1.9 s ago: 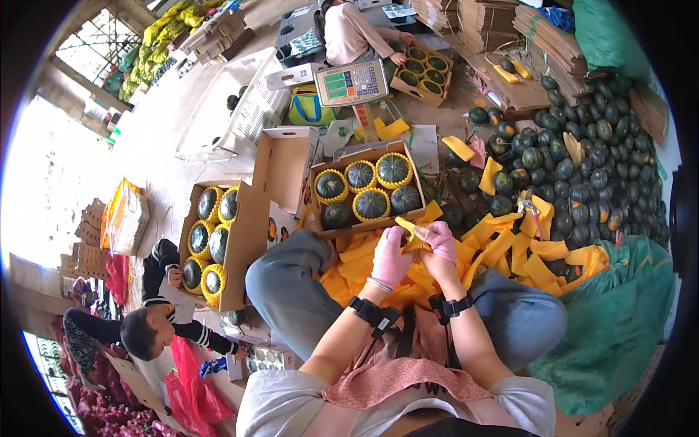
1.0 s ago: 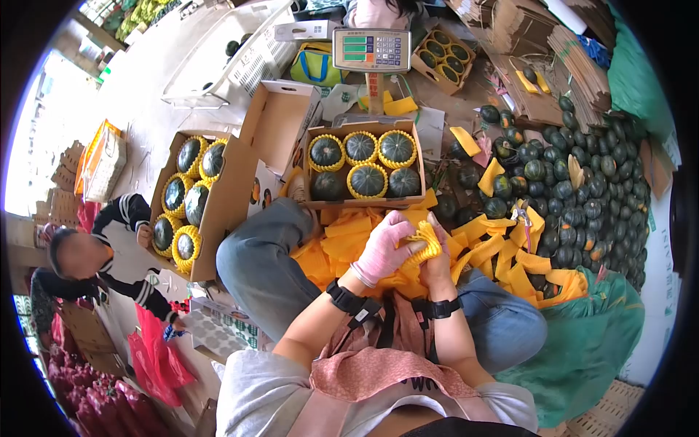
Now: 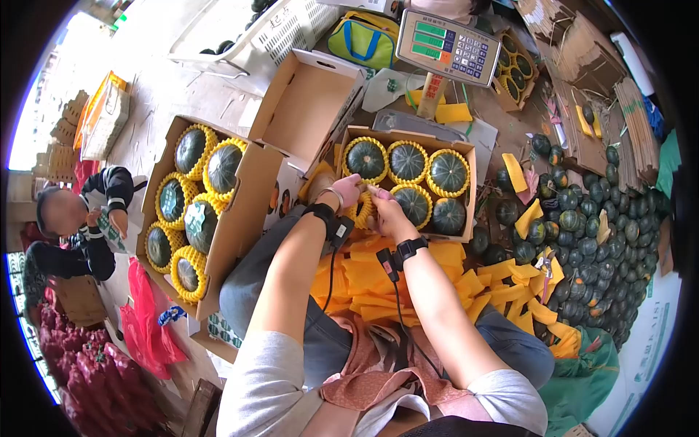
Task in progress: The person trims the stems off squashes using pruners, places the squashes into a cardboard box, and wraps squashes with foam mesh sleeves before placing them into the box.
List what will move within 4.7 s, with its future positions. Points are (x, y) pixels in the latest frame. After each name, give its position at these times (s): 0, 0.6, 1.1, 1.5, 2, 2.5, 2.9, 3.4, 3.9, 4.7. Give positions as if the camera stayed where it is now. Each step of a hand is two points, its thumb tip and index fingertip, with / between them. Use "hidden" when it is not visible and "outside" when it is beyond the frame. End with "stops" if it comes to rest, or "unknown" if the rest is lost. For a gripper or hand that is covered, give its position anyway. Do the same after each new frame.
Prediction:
yellow foam mesh sleeve: (362, 208) (415, 208) (416, 209) (422, 207) (432, 200) (360, 209) (360, 202) stops
dark green squash: (385, 208) (415, 213) (416, 208) (422, 207) (433, 206) (363, 209) (361, 203) stops
left hand: (357, 195)/(357, 188) (403, 191)/(400, 189) (396, 184)/(397, 188) (418, 201)/(401, 181) (423, 207)/(422, 189) (340, 216)/(334, 203) (341, 215)/(336, 203) (374, 149)/(375, 139) (474, 321)/(476, 283) (485, 338)/(477, 333)
right hand: (370, 192)/(362, 189) (432, 195)/(430, 192) (436, 186)/(433, 182) (437, 203)/(447, 198) (421, 210)/(441, 194) (354, 218)/(351, 187) (346, 203)/(358, 179) (427, 246)/(433, 238) (504, 237)/(503, 241) (514, 266)/(508, 267)

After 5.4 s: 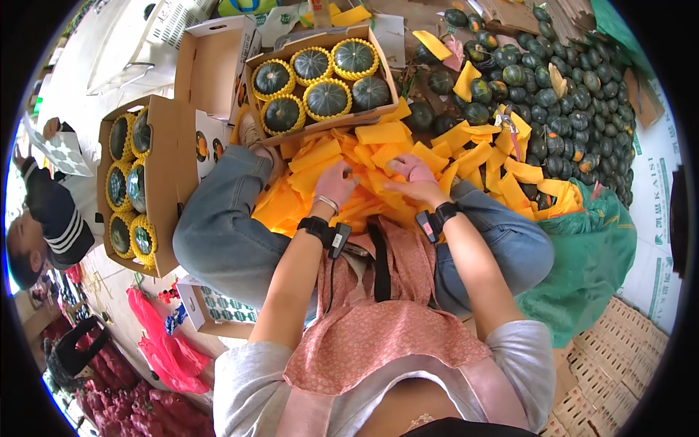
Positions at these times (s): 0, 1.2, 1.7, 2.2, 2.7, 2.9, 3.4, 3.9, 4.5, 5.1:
yellow foam mesh sleeve: hidden (390, 178) (397, 191) (370, 104) (367, 96) (341, 96) (328, 90) (326, 86) (333, 82) (364, 87)
dark green squash: (370, 93) (370, 93) (370, 93) (370, 93) (350, 94) (340, 95) (331, 94) (328, 89) (337, 82) (368, 86)
left hand: (359, 179)/(348, 173) (363, 170)/(371, 165) (380, 186)/(389, 177) (361, 91)/(358, 94) (366, 81)/(367, 82) (326, 80)/(323, 79) (304, 77)/(304, 81) (318, 80)/(313, 69) (318, 83)/(316, 68) (351, 105)/(340, 81)
right hand: (386, 186)/(390, 170) (406, 176)/(399, 141) (405, 163)/(399, 136) (387, 87)/(381, 81) (379, 78)/(373, 73) (354, 86)/(346, 82) (342, 67)/(340, 62) (342, 81)/(341, 70) (338, 86)/(358, 59) (368, 99)/(350, 76)

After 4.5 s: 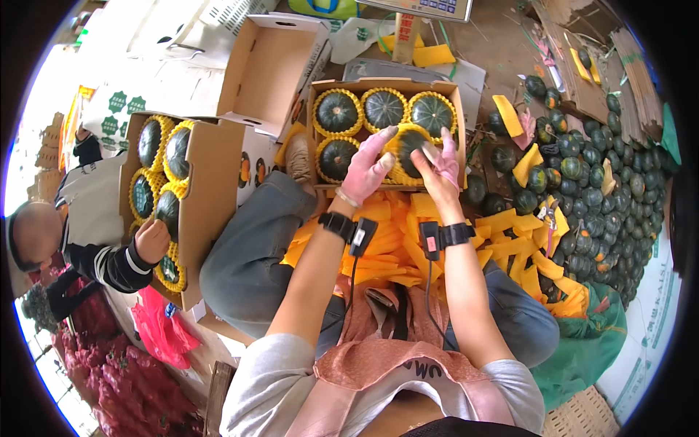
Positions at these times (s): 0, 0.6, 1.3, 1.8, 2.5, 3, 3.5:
yellow foam mesh sleeve: (408, 154) (436, 163) stops
dark green squash: (412, 153) (440, 162) stops
left hand: (395, 156)/(395, 131) (416, 174)/(411, 142) (410, 176)/(407, 143) (405, 157)/(397, 132) (344, 124)/(347, 79) (318, 2)/outside outside
right hand: (412, 158)/(439, 129) (438, 181)/(424, 144) (417, 166)/(429, 135) (463, 157)/(478, 147) (565, 182)/(567, 159) (441, 95)/(450, 85) (408, 93)/(420, 72)

